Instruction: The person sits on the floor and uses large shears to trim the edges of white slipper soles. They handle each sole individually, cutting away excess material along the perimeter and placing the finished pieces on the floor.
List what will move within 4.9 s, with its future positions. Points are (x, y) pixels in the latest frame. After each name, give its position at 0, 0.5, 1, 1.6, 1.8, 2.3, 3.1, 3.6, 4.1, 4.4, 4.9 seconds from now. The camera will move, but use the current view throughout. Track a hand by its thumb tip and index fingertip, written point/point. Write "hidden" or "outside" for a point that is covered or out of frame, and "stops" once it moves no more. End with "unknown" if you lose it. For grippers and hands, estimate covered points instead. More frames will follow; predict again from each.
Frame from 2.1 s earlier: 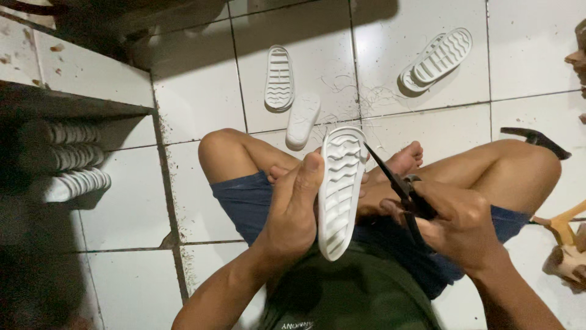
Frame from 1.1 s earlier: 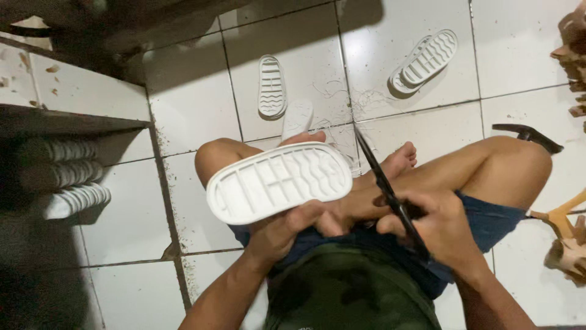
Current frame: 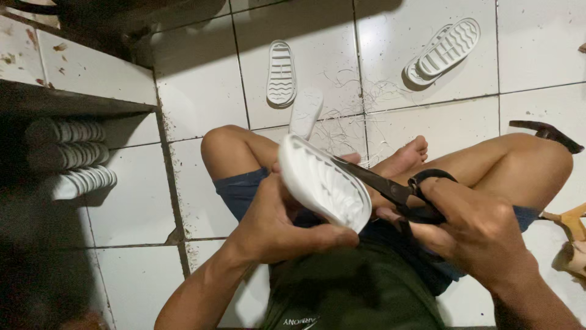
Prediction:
large black shears: (396, 192) (387, 185) (426, 123) (379, 154) (384, 157) (386, 161) (384, 174) (380, 166) (385, 159) (391, 160) (398, 163)
white slipper sole: (325, 185) (301, 152) (391, 101) (443, 55) stops
white slipper sole: (307, 112) (307, 112) (307, 112) (307, 112) (307, 112) (319, 110) hidden hidden hidden (324, 197) (318, 209)
left hand: (349, 241)/(349, 177) (302, 149)/(324, 147) (342, 127)/(338, 109) (313, 97)/(294, 68) (328, 118)/(312, 94) (321, 112)/(306, 76) (275, 116)/(291, 77) (303, 140)/(317, 102) (308, 150)/(326, 118) (301, 146)/(343, 149) (307, 146)/(349, 172)
right hand: (398, 221)/(422, 192) (374, 204)/(377, 194) (400, 128)/(398, 132) (365, 160)/(365, 163) (370, 165)/(368, 170) (373, 170)/(369, 174) (376, 199)/(392, 175) (384, 184)/(392, 172) (388, 176)/(408, 174) (388, 177)/(415, 173) (392, 182)/(424, 175)

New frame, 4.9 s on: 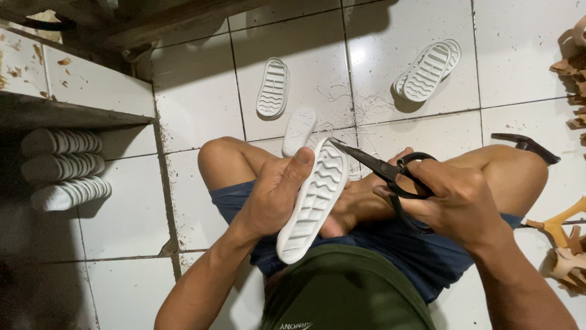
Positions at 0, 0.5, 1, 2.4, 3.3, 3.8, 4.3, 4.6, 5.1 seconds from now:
large black shears: (388, 172) (390, 177) (372, 180) (399, 131) (395, 163) (395, 170) (377, 171) (404, 141) (388, 190)
white slipper sole: (313, 201) (290, 197) (342, 168) (327, 167) hidden hidden (297, 186) (300, 214) hidden
left hand: (302, 156)/(342, 181) (308, 147)/(342, 183) (314, 162)/(331, 124) (340, 180)/(343, 131) (317, 195)/(287, 105) (315, 201)/(297, 122) (339, 240)/(338, 162) (343, 258)/(363, 173) (252, 143)/(258, 93)
right hand: (383, 191)/(413, 184) (389, 202)/(410, 178) (373, 203)/(390, 189) (382, 150)/(375, 148) (394, 194)/(416, 175) (396, 201)/(400, 201) (388, 190)/(403, 181) (384, 184)/(368, 163) (382, 229)/(389, 190)

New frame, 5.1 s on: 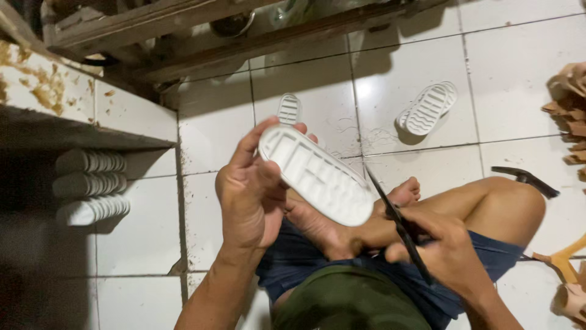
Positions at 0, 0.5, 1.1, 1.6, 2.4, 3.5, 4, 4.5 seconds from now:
large black shears: (394, 215) (379, 205) (394, 210) (405, 169) (391, 219) (387, 204) (398, 179) (385, 198)
white slipper sole: (316, 175) (339, 209) (309, 256) (334, 214) (294, 221) (319, 178) (366, 161) (435, 109)
left hand: (272, 166)/(277, 123) (317, 203)/(311, 155) (310, 188)/(338, 216) (368, 242)/(359, 183) (350, 237)/(309, 164) (341, 203)/(345, 195) (314, 151)/(314, 141) (297, 120)/(279, 93)
right hand: (388, 254)/(394, 216) (391, 225)/(399, 209) (395, 228)/(423, 217) (387, 205)/(378, 204) (388, 248)/(412, 228) (371, 232)/(368, 220) (379, 185)/(377, 192) (373, 199)/(371, 205)

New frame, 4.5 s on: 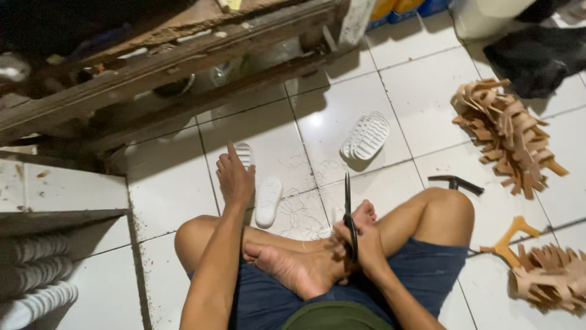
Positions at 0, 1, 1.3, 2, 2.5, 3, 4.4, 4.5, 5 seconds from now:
large black shears: (349, 222) (347, 238) (339, 232) (344, 226) (350, 233) (358, 197) (351, 251) (351, 250) (339, 242)
white slipper sole: (242, 159) (270, 216) (286, 234) (288, 273) (256, 295) (288, 253) (250, 233) (251, 232) (283, 259)
left hand: (252, 163)/(230, 140) (234, 208)/(241, 171) (264, 222)/(265, 183) (263, 233)/(294, 218) (267, 220)/(296, 244) (326, 285)/(317, 235) (293, 283)/(266, 206) (296, 283)/(267, 205) (305, 322)/(307, 254)
right hand: (338, 226)/(337, 232) (348, 267)/(356, 237) (350, 253)/(352, 235) (352, 243)/(363, 227) (354, 255)/(370, 230) (343, 233)/(341, 240) (353, 282)/(365, 249) (352, 283)/(366, 252) (357, 265)/(358, 234)

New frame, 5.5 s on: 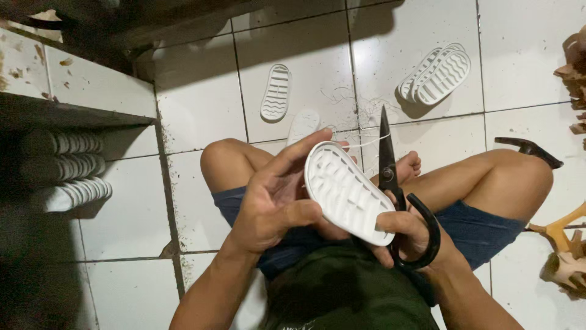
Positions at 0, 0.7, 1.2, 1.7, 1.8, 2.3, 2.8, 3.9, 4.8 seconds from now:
large black shears: (388, 176) (378, 195) (380, 193) (388, 190) (388, 189) (385, 197) (386, 188) (389, 200) (391, 199)
white slipper sole: (348, 193) (330, 189) (334, 211) (320, 229) (319, 229) (289, 228) (330, 201) (277, 173) (312, 185)
left hand: (321, 210)/(326, 132) (301, 191)/(300, 134) (307, 203)/(311, 152) (303, 190)/(329, 169) (301, 185)/(332, 179) (305, 172)/(333, 203) (302, 160)/(349, 180) (317, 199)/(292, 128) (335, 237)/(335, 174)
right hand: (389, 219)/(364, 224) (391, 215)/(399, 193) (389, 212)/(403, 194) (396, 211)/(415, 190) (398, 210)/(415, 187) (399, 216)/(411, 191) (387, 212)/(406, 179) (375, 231)/(388, 198) (403, 220)/(418, 200)

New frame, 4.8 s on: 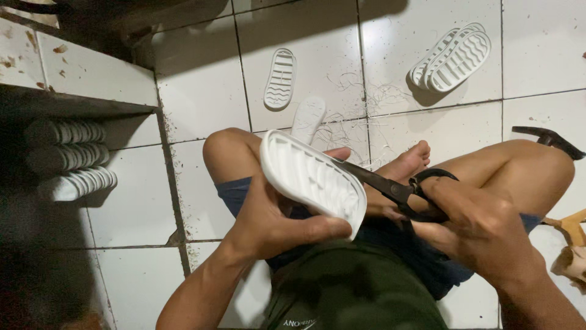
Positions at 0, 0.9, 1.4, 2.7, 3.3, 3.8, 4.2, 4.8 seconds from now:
large black shears: (398, 192) (414, 153) (386, 160) (387, 166) (400, 161) (408, 171) (409, 169) (379, 183)
white slipper sole: (314, 183) (365, 142) (477, 79) stops
white slipper sole: (309, 118) (309, 118) (312, 115) (362, 184) (352, 229) (337, 233) (305, 232) (363, 202)
left hand: (339, 235)/(340, 168) (326, 149)/(334, 137) (315, 123)/(298, 93) (322, 154)/(324, 105) (325, 159)/(356, 149) (325, 153)/(354, 182) (336, 143)/(381, 192) (332, 172)/(341, 123)
right hand: (411, 214)/(427, 194) (388, 169)/(385, 165) (368, 164)/(365, 164) (396, 188)/(404, 172) (396, 187)/(423, 171) (406, 200)/(437, 178) (400, 200)/(423, 180) (386, 200)/(397, 196)

